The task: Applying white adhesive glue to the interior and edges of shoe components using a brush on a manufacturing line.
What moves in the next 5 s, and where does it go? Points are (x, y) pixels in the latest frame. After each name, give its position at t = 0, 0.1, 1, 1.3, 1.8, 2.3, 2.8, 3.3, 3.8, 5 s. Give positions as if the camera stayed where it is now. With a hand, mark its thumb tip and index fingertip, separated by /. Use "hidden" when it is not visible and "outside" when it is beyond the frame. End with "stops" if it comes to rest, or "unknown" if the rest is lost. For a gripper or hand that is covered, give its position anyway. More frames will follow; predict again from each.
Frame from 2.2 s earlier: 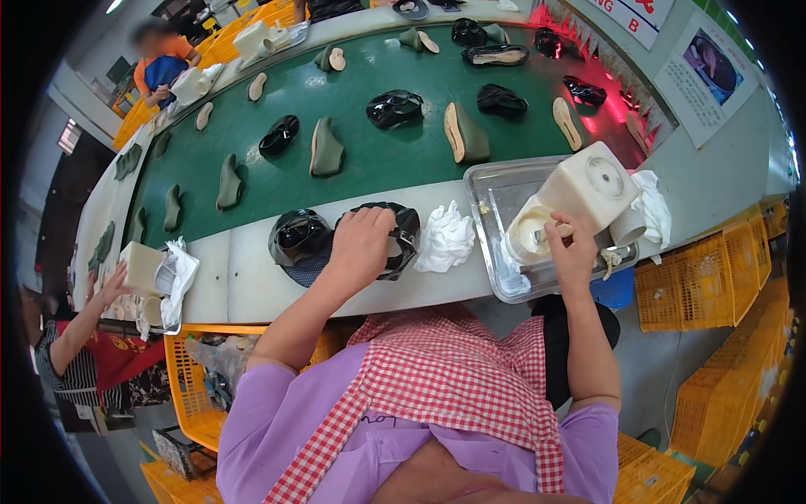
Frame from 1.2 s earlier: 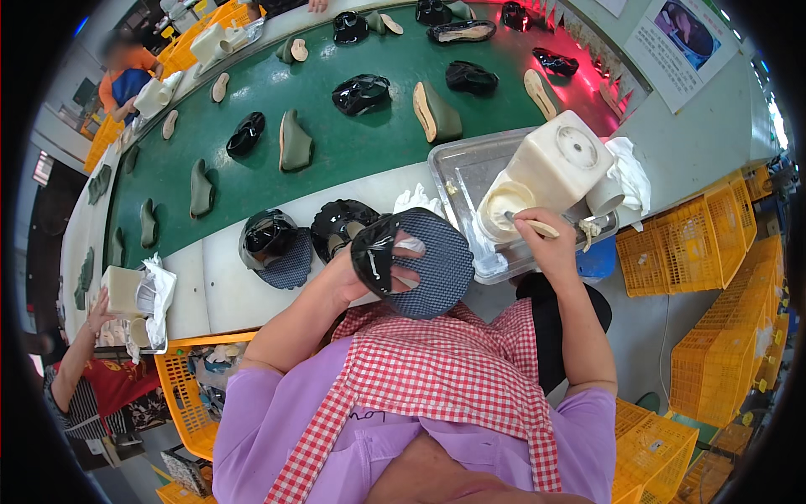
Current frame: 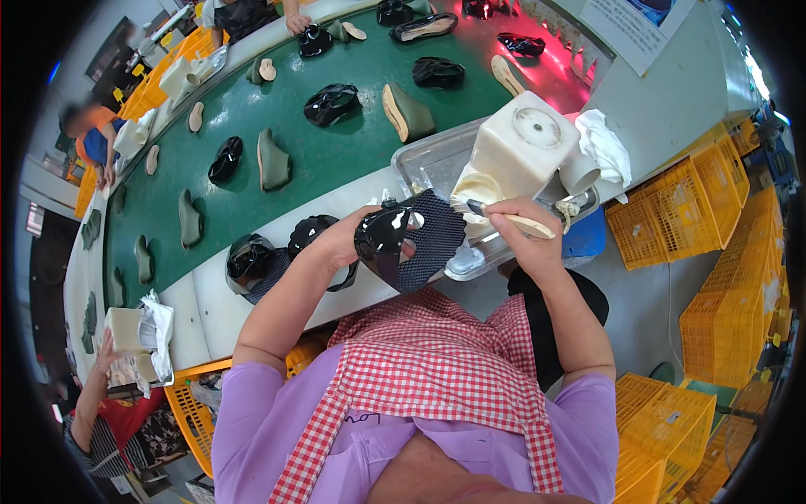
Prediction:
wooden-handled glue brush: (506, 218) (501, 216) (498, 223) (496, 224) (493, 234) (517, 203) (499, 220) (508, 215) (514, 215) (529, 196)
glossy black shoe upper: (408, 239) (411, 237) (405, 201) (414, 189) (448, 220) (428, 201) (444, 200) (466, 196) (485, 183) (394, 179)
left hand: (399, 219)/(409, 216) (403, 220)/(415, 220) (393, 191)/(401, 182) (404, 195)/(399, 160) (430, 224)/(427, 180) (415, 204)/(420, 177) (424, 216)/(434, 171) (435, 201)/(448, 172) (437, 195)/(461, 168) (374, 183)/(379, 162)
right hand: (496, 218)/(493, 210) (494, 218)/(490, 210) (490, 221)/(487, 215) (487, 224)/(483, 220) (470, 227)/(476, 223) (504, 203)/(506, 193) (489, 221)/(486, 214) (491, 213)/(489, 210) (487, 217)/(485, 216) (519, 194)/(516, 184)

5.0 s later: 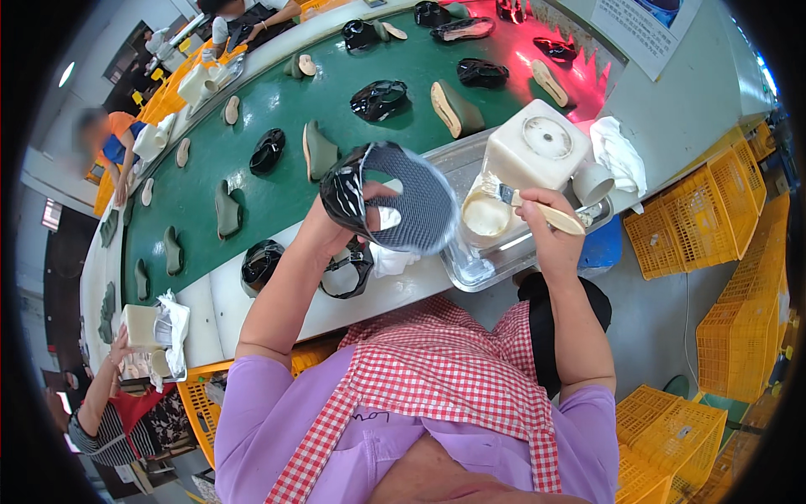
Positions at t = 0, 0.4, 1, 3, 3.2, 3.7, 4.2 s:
wooden-handled glue brush: (534, 208) (484, 223) (482, 219) (468, 192) (460, 192) (463, 196) (508, 213)
glossy black shoe upper: (388, 198) (427, 248) (415, 250) (198, 194) (190, 200) (215, 188) (215, 188)
left hand: (378, 196)/(384, 174) (410, 238)/(421, 232) (406, 229)/(418, 227) (197, 199)/(202, 201) (190, 206)/(189, 211) (285, 218)/(284, 195) (329, 255)/(329, 231)
right hand: (524, 206)/(522, 196) (477, 228)/(471, 217) (476, 225)/(472, 215) (457, 208)/(457, 198) (450, 207)/(450, 198) (456, 206)/(453, 200) (498, 208)/(497, 203)

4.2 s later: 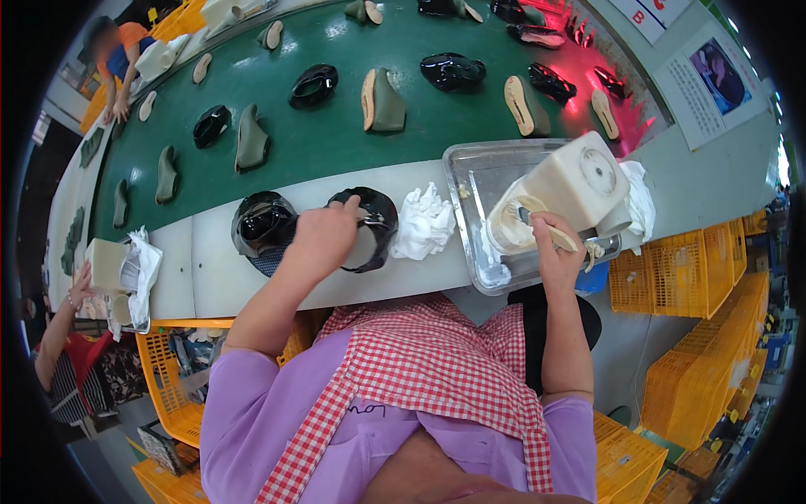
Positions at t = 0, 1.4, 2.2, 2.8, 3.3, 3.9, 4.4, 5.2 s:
wooden-handled glue brush: (547, 228) (546, 246) (531, 251) (536, 259) (559, 235) (532, 250) (537, 252) (547, 236)
glossy black shoe upper: (365, 228) (445, 231) (453, 200) (492, 239) (472, 218) (474, 223) (508, 211) (498, 194)
left hand: (346, 224)/(351, 198) (445, 227)/(446, 213) (450, 198)/(445, 179) (479, 235)/(487, 216) (460, 218)/(467, 206) (456, 220)/(475, 195) (479, 204)/(502, 179) (479, 193)/(495, 160)
right hand: (539, 221)/(537, 216) (537, 243)/(534, 236) (522, 250)/(518, 244) (518, 244)/(523, 241) (550, 233)/(553, 225) (523, 248)/(524, 240) (520, 249)/(518, 241) (537, 237)/(536, 228)

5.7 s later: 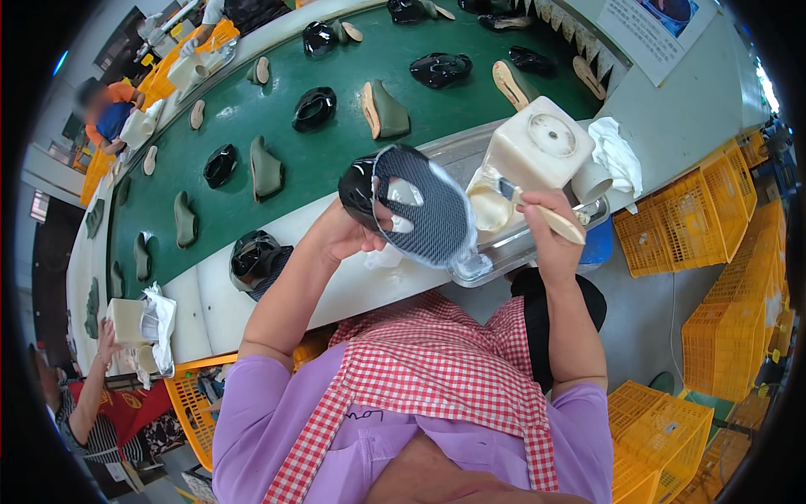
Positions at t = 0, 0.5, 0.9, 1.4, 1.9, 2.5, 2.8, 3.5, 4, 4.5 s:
wooden-handled glue brush: (534, 208) (474, 224) (483, 217) (493, 218) (498, 220) (491, 203) (485, 209) (477, 184) (458, 184) (463, 187)
glossy black shoe upper: (407, 204) (433, 254) (418, 251) (397, 236) (422, 245) (420, 234) (396, 238) (159, 211) (168, 203) (174, 203)
left hand: (383, 209)/(397, 184) (411, 253)/(430, 234) (404, 237)/(420, 244) (398, 249)/(402, 222) (413, 255)/(423, 228) (369, 226)/(387, 219) (341, 224)/(358, 236) (155, 215)/(161, 218) (177, 206)/(174, 206) (255, 251)/(263, 235)
right hand: (527, 209)/(526, 199) (468, 229)/(462, 218) (478, 224)/(473, 212) (484, 222)/(479, 214) (469, 229)/(477, 196) (471, 222)/(479, 202) (463, 222)/(470, 204) (472, 192)/(467, 187) (455, 193)/(451, 188) (459, 194)/(452, 183)

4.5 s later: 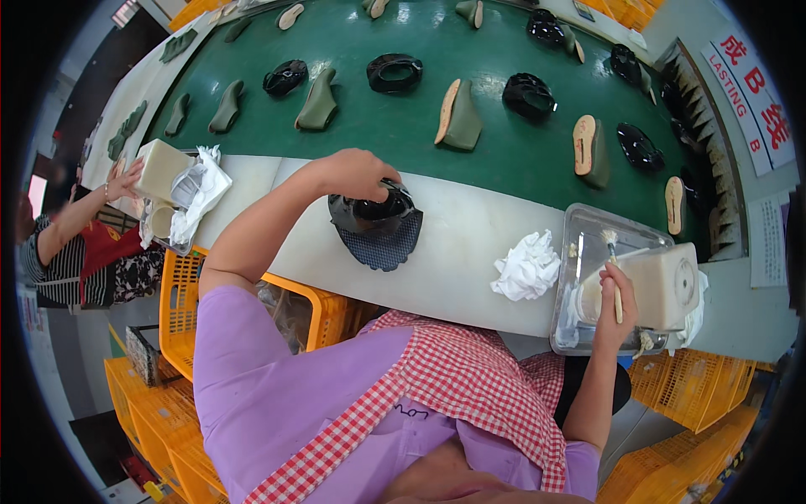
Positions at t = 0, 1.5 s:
wooden-handled glue brush: (615, 277) (621, 315)
glossy black shoe upper: (374, 210) (531, 271)
left hand: (381, 192)/(394, 179) (523, 270)/(533, 246)
right hand: (608, 280)/(608, 267) (617, 310)/(619, 308)

